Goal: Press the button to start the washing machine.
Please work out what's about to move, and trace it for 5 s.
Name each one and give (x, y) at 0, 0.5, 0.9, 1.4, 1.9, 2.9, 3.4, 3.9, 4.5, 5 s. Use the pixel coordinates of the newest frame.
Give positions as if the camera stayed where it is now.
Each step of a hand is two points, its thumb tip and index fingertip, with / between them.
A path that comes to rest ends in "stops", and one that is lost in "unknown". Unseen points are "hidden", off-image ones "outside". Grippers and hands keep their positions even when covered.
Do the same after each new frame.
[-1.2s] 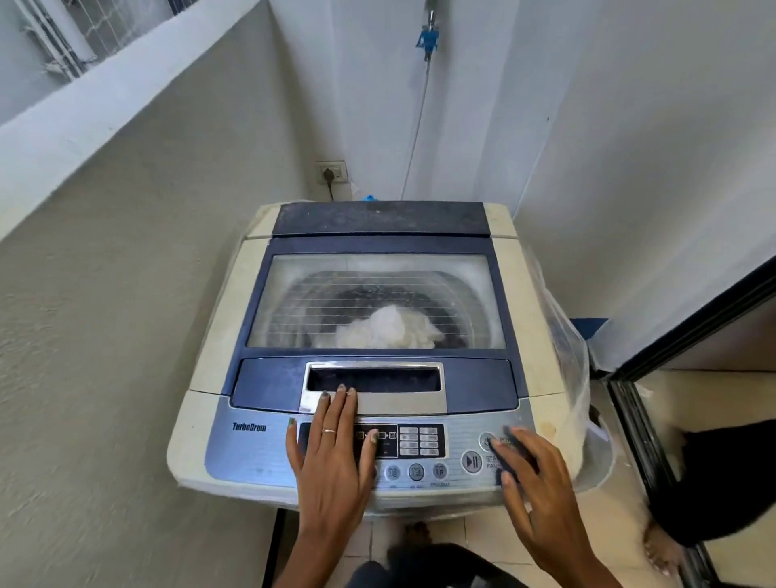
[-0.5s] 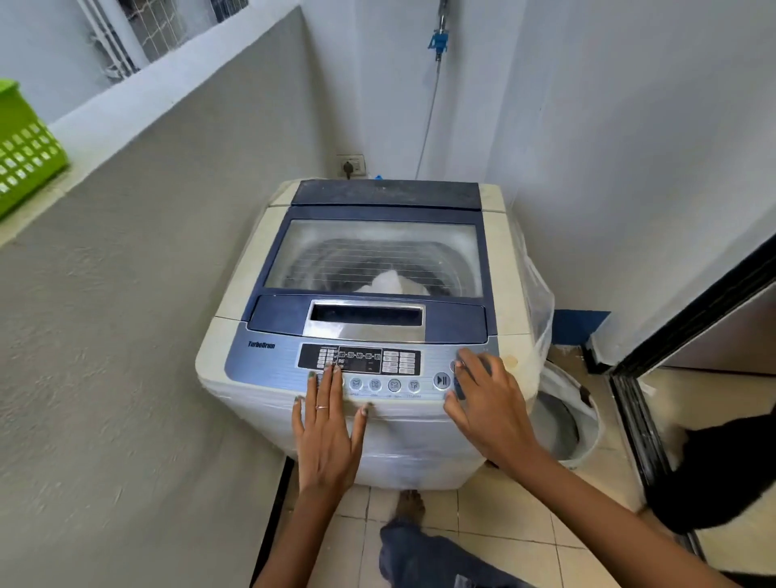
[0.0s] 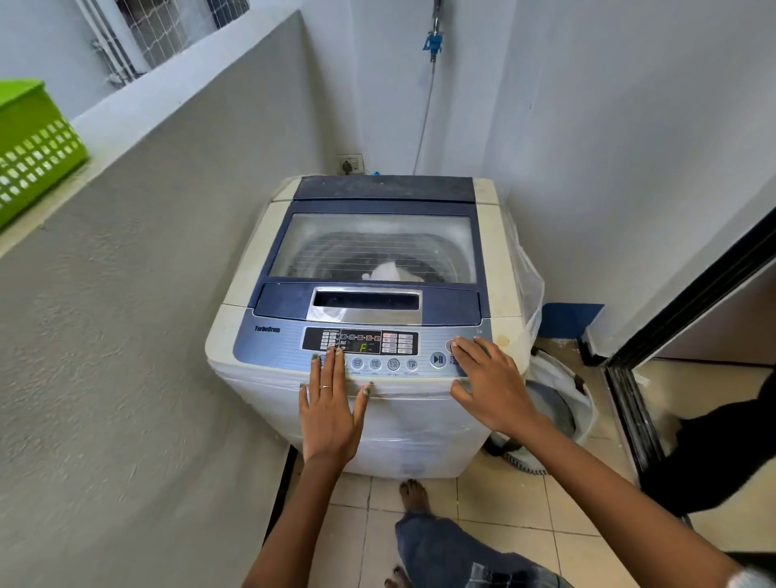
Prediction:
left hand: (366, 385)/(336, 350) (365, 383)/(335, 352) (366, 384)/(336, 354) (366, 383)/(336, 351) (365, 385)/(336, 352) (364, 381)/(335, 354) (365, 381)/(335, 353) (365, 380)/(336, 355) (353, 366)/(334, 346) (306, 314)/(331, 308)
right hand: (455, 378)/(450, 343) (463, 384)/(453, 351) (462, 390)/(456, 355) (461, 377)/(456, 348) (450, 397)/(443, 361) (459, 385)/(439, 365) (465, 400)/(437, 365) (456, 378)/(438, 364) (443, 364)/(430, 363) (405, 325)/(392, 311)

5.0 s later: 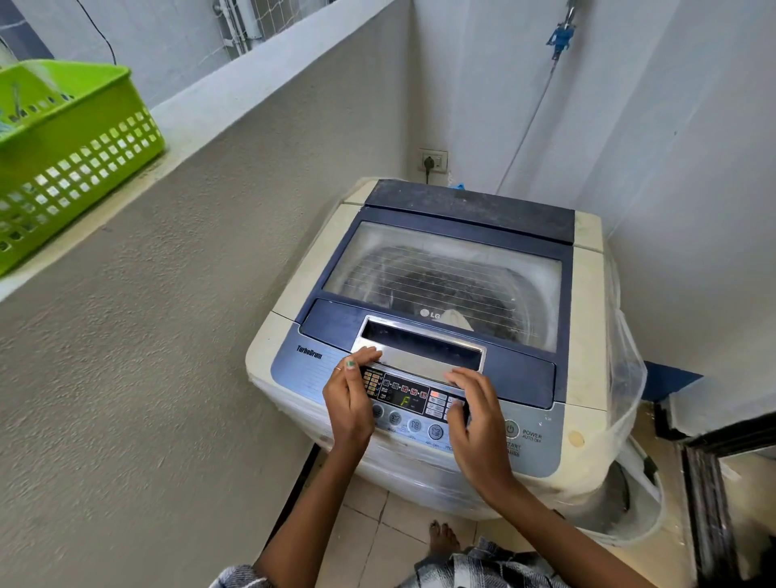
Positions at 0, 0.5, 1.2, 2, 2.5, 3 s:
left hand: (349, 359)/(378, 352) (338, 358)/(369, 349) (339, 360)/(368, 354) (342, 361)/(370, 353) (367, 356)/(383, 346) (399, 298)/(409, 274)
right hand: (458, 397)/(446, 373) (460, 392)/(449, 371) (459, 395)/(449, 369) (457, 395)/(445, 371) (443, 395)/(433, 371) (427, 313)/(425, 288)

